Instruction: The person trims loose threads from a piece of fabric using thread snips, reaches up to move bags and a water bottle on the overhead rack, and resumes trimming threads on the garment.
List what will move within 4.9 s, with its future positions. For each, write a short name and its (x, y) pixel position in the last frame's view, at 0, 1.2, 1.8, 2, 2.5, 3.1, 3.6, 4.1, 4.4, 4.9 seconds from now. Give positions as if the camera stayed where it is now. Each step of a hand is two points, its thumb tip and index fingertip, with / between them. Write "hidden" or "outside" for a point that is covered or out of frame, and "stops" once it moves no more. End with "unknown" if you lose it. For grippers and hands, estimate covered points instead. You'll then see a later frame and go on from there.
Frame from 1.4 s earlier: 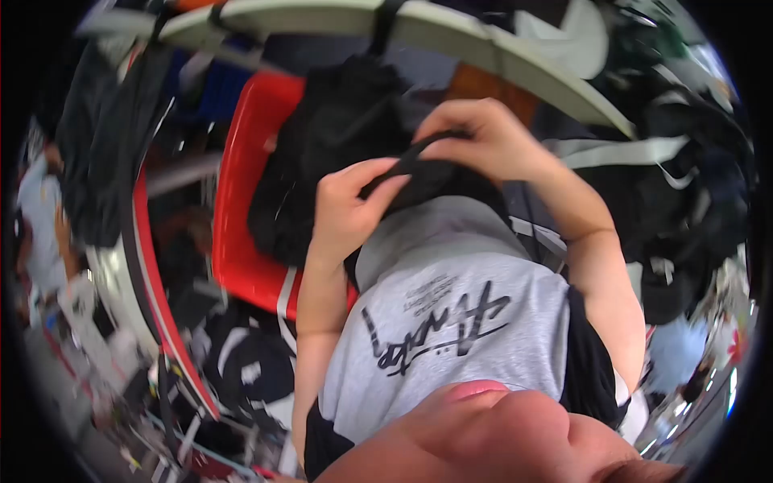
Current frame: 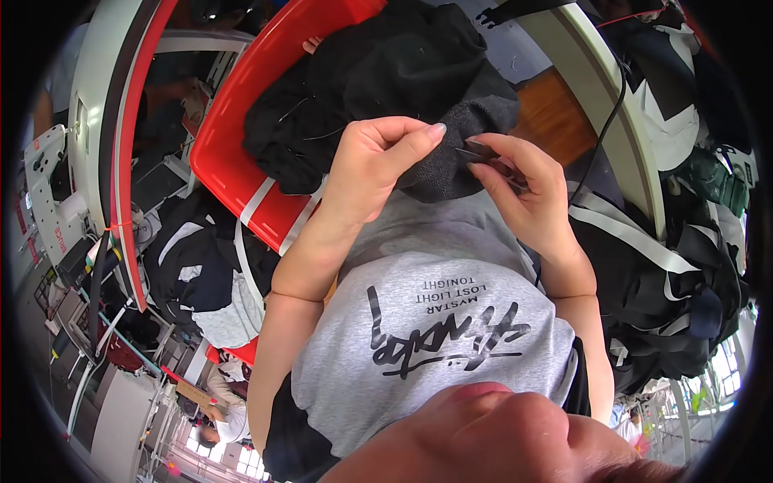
black garment: (417, 97) (441, 85) (482, 101) (474, 98) (437, 70) (428, 67) (437, 76) (479, 100) (477, 104) (482, 129)
thread snips: (493, 162) (502, 183) (496, 197) (482, 197) (482, 158) (465, 149) (521, 129) (516, 93) (461, 102) (499, 138)
left hand: (436, 130)/(445, 133) (458, 144)/(457, 153) (429, 142)/(436, 169) (444, 150)/(452, 178) (435, 108)/(454, 126) (460, 96)/(454, 126) (419, 88)/(409, 116) (462, 133)/(459, 116) (431, 119)/(423, 113) (448, 140)/(437, 124)
right hand: (479, 170)/(477, 140) (450, 213)/(478, 168) (476, 189)/(480, 180) (463, 197)/(467, 183) (455, 156)/(459, 153) (474, 151)/(465, 129) (505, 127)/(510, 105) (505, 98)/(510, 50) (451, 121)/(445, 79) (489, 175)/(479, 133)

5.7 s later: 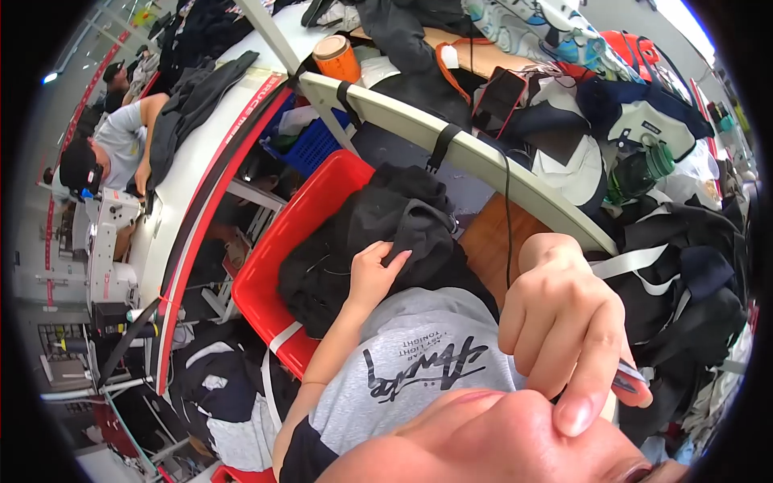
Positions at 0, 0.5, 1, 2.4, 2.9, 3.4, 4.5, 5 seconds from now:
black garment: (401, 227) (391, 226) (398, 202) (376, 227) (375, 221) (384, 216) (411, 200) (411, 199)
thread snips: (626, 377) (617, 363) hidden (432, 263) (436, 235) (419, 235) (422, 230) (426, 230)
left hand: (409, 252)/(400, 248) (408, 256)/(398, 252) (407, 252)/(396, 251) (379, 235)/(389, 255) (387, 235)/(392, 252) (393, 234)/(400, 238) (406, 237)/(414, 229) (406, 231)/(414, 225)
right hand: (639, 398)/(559, 443) (628, 391)/(538, 416) (517, 269)/(431, 230) (426, 249)/(409, 239) (417, 242)/(417, 224) (417, 235)/(408, 237) (421, 231)/(419, 228) (426, 231)/(423, 228)

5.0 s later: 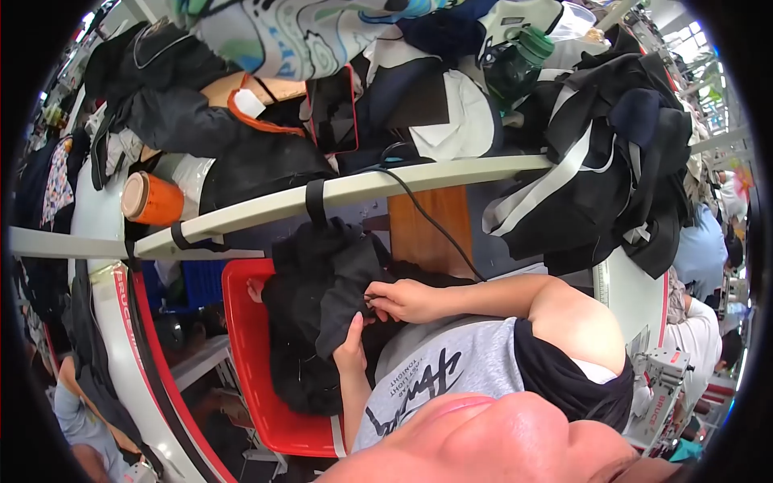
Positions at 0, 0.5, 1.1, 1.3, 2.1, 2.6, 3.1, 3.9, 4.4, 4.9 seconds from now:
black garment: (332, 284) (331, 300) (350, 319) (347, 341) (347, 346) (346, 346) (346, 345) (344, 339) (344, 320) (356, 291)
thread snips: (373, 302) (371, 315) (386, 352) (388, 349) (400, 336) (399, 337) (398, 337) (405, 331) hidden hidden
left hand: (356, 316)/(356, 303) (355, 327)/(353, 312) (359, 350)/(358, 340) (362, 354)/(357, 345) (381, 352)/(376, 343) (380, 353)/(374, 342) (380, 352)/(370, 339) (388, 347)/(378, 337) (389, 344)/(375, 330) (387, 335)/(369, 324)
right hand: (374, 304)/(368, 301) (377, 320)/(369, 316) (402, 355)/(402, 349) (400, 349)/(402, 352) (397, 344)/(397, 346) (396, 347)/(396, 346) (395, 347)/(394, 345) (394, 347)/(373, 336) (395, 341)/(387, 341) (388, 335)/(385, 324)

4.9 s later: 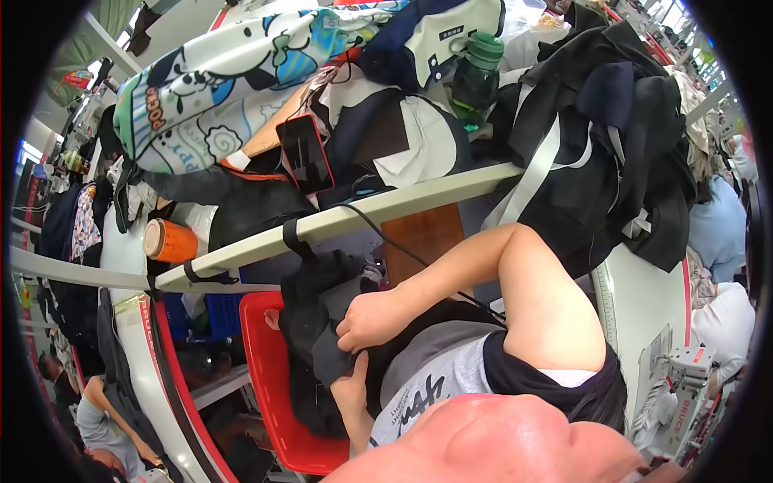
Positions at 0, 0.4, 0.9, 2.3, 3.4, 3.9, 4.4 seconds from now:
black garment: (332, 314) (304, 343) (328, 406) (335, 428) (301, 361) stops
thread snips: hidden hidden hidden hidden (320, 335) (329, 357) (334, 361)
left hand: (365, 354)/(349, 344) (371, 350)/(361, 341) (352, 366)/(358, 367) (336, 380)/(342, 373) (297, 374)/(301, 367) (298, 370)/(311, 370) (305, 373)/(322, 380)
right hand: (360, 352)/(357, 342) (359, 351)/(352, 346) (327, 372)/(329, 369) (358, 382)/(327, 384) (317, 338)/(311, 335) (328, 368)/(332, 366) (333, 373)/(337, 369)

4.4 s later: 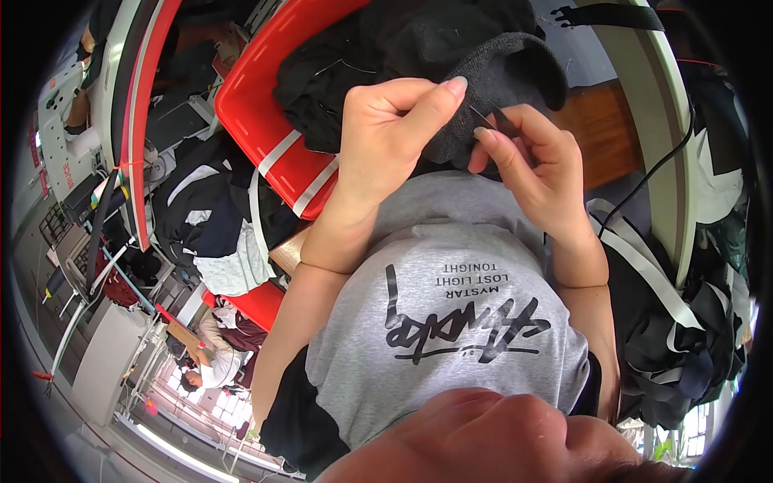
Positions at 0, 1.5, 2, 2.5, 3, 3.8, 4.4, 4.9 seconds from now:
thread snips: (502, 130) (502, 161) (540, 141) (503, 183) (534, 160) (524, 144) (536, 141) (541, 143)
left hand: (455, 85)/(453, 120) (464, 92)/(442, 135) (466, 96)/(449, 131) (470, 102)/(465, 128) (473, 105)/(470, 126) (456, 67)/(462, 80) (465, 81)/(469, 90) (464, 84)/(466, 89)
right hand: (480, 136)/(485, 136) (475, 160)/(484, 148) (480, 134)/(502, 120) (494, 162)/(490, 140) (490, 128)/(504, 123) (471, 127)/(492, 114) (493, 109)/(506, 106) (507, 110)/(512, 115)

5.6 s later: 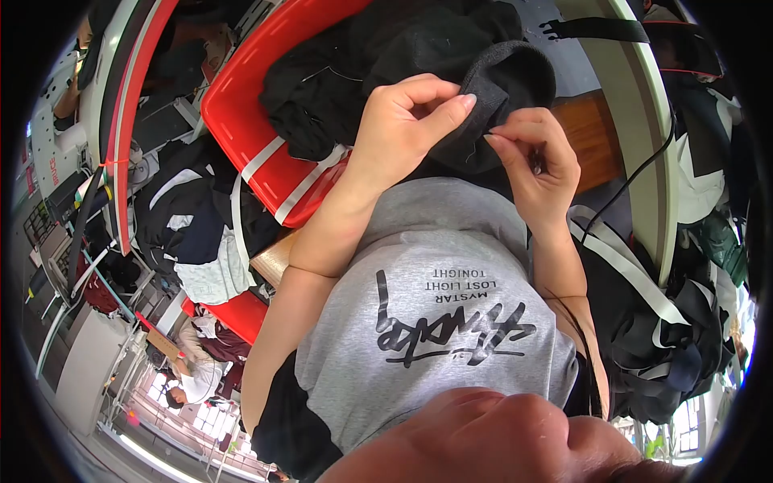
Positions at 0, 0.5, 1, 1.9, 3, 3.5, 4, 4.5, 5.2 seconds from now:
black garment: (465, 78) (464, 75) (467, 79) (464, 79) (456, 82) (462, 72) (519, 74) (566, 156) (543, 136)
thread snips: (536, 161) (526, 162) (529, 122) (510, 128) (530, 122) (502, 120) (498, 139) (499, 167) hidden
left hand: (466, 104)/(468, 105) (469, 103)/(468, 104) (446, 79)/(434, 85) (449, 81)/(446, 90) (435, 60)/(434, 72) (454, 78)/(447, 94) (464, 87)/(433, 109) (494, 105)/(476, 131) (485, 97)/(487, 111)
right hand: (487, 141)/(500, 134) (485, 137)/(491, 135) (523, 112)/(519, 92) (466, 125)/(476, 112) (502, 94)/(504, 93) (459, 110)/(470, 88) (484, 137)/(491, 133) (487, 169)/(496, 170) (484, 173)/(493, 165)

